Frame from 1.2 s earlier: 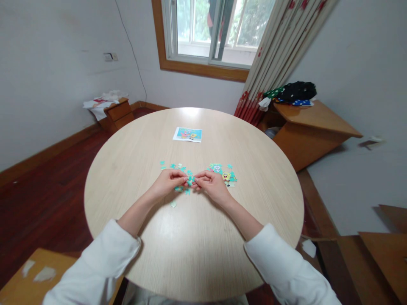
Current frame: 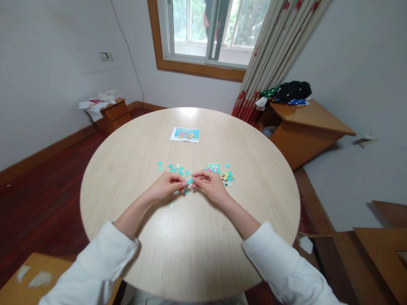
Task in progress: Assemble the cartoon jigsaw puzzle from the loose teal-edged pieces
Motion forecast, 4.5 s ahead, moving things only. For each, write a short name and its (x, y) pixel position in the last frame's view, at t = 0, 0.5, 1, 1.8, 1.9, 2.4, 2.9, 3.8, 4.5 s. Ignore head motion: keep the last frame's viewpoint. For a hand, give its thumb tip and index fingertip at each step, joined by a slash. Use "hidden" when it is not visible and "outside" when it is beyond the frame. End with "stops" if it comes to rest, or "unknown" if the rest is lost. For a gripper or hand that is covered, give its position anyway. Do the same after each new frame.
teal jigsaw piece: (189, 181) (189, 182) (190, 184) (189, 184) (189, 184) (221, 165) (222, 167) (222, 166) (228, 163)
right hand: (190, 180)/(192, 178) (190, 180)/(191, 179) (190, 181)/(189, 180) (189, 185)/(190, 182) (189, 188)/(190, 183) (220, 164)/(219, 163) (224, 165)/(220, 165) (223, 166)/(221, 166) (229, 162)/(225, 160)

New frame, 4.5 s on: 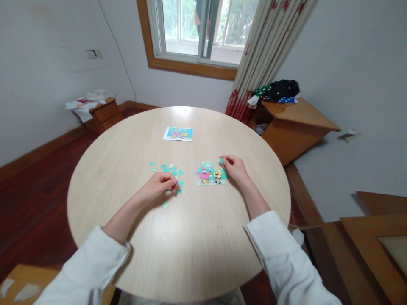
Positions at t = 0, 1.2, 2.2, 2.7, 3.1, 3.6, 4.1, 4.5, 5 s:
teal jigsaw piece: (221, 161) (220, 165) (217, 156) (217, 156) (214, 157) (218, 156) (211, 161) (200, 168) (200, 175)
left hand: (180, 182)/(175, 189) (178, 180)/(174, 188) (177, 179)/(173, 186) (174, 174)/(170, 181) (151, 164)/(138, 173) (137, 163)/(124, 173) (140, 163)/(126, 173) (172, 177)/(162, 186) (208, 203)/(204, 190)
right hand: (222, 160)/(218, 158) (219, 163)/(220, 162) (214, 158)/(221, 158) (216, 158)/(219, 155) (214, 159)/(215, 155) (218, 159)/(218, 152) (209, 163)/(210, 159) (200, 169)/(202, 169) (198, 172)/(198, 172)

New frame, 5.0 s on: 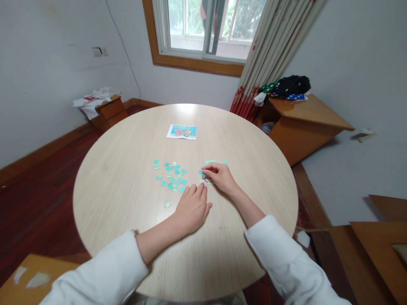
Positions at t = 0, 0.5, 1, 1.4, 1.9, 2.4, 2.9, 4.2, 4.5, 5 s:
left hand: (211, 203)/(207, 189) (211, 202)/(206, 188) (209, 202)/(206, 188) (208, 199)/(206, 189) (209, 196)/(207, 183) (205, 192)/(201, 188) (202, 191)/(200, 185) (175, 170)/(177, 173) (163, 165)/(161, 172) (164, 166)/(165, 170)
right hand: (202, 171)/(201, 171) (200, 174)/(198, 174) (200, 175)/(199, 175) (200, 174)/(201, 173) (222, 162)/(222, 164) (226, 168)/(222, 171) stops

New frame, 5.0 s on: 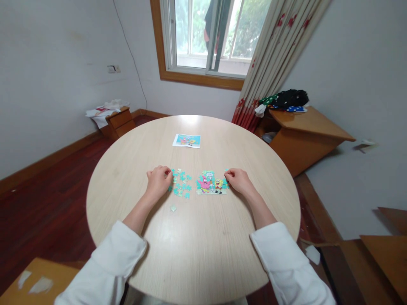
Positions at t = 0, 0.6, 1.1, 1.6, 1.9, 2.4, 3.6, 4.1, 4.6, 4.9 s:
teal jigsaw piece: hidden hidden hidden hidden hidden hidden (186, 178) (186, 178) (195, 174) (218, 170)
left hand: (170, 173)/(171, 176) (169, 173)/(171, 175) (169, 170)/(170, 173) (173, 172)/(175, 173) (177, 175)/(179, 172) (179, 177)/(181, 175) (183, 178)/(185, 178) (184, 179)/(185, 180) (188, 178)/(186, 181) (189, 179)/(188, 183)
right hand: (227, 175)/(224, 179) (226, 174)/(223, 177) (219, 171)/(215, 171) (195, 178)/(193, 177) (190, 180)/(190, 179) (189, 179)/(188, 178) (189, 179)/(187, 178) (188, 180)/(187, 180) (195, 170)/(193, 170) (217, 167)/(215, 166)

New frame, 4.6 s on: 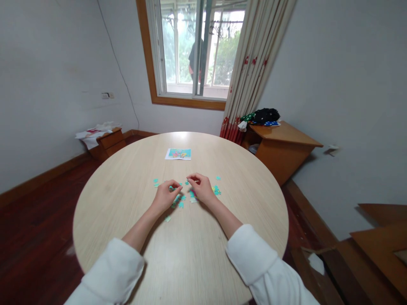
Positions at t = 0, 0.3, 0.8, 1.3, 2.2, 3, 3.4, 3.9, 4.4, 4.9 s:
teal jigsaw piece: (188, 183) (210, 178) (213, 184) (212, 185) (211, 184) (212, 185) hidden hidden hidden hidden
left hand: (181, 187)/(180, 190) (182, 188)/(181, 192) (192, 205)/(197, 195) (197, 212)/(201, 200) (198, 212)/(202, 200) (187, 195)/(190, 190) (153, 181)/(153, 179) (157, 183)/(157, 186) (163, 187)/(161, 189) (165, 202)/(165, 198)
right hand: (188, 179)/(186, 180) (208, 175)/(206, 174) (211, 181)/(210, 181) (210, 182)/(209, 183) (211, 183)/(210, 183) (213, 177)/(211, 178) (211, 176)/(208, 177) (209, 176)/(206, 178) stops

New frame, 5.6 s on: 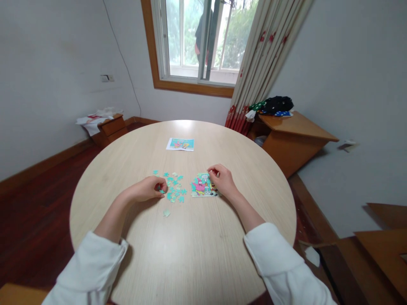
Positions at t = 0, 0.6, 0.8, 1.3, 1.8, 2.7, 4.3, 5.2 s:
teal jigsaw piece: (163, 191) (177, 184) (183, 188) (186, 189) (188, 190) (214, 174) (211, 176) (210, 177)
left hand: (163, 196)/(162, 194) (182, 187)/(177, 183) (187, 191)/(181, 185) (188, 189)/(179, 184) (190, 191)/(181, 187) (188, 188)/(182, 188) (196, 205)/(199, 203) (196, 209)/(195, 206)
right hand: (211, 173)/(207, 173) (204, 173)/(200, 173) (193, 182)/(188, 180) (187, 190)/(184, 188) (185, 193)/(183, 192) (212, 171)/(211, 171) (211, 176)/(210, 177) (210, 179)/(209, 179)

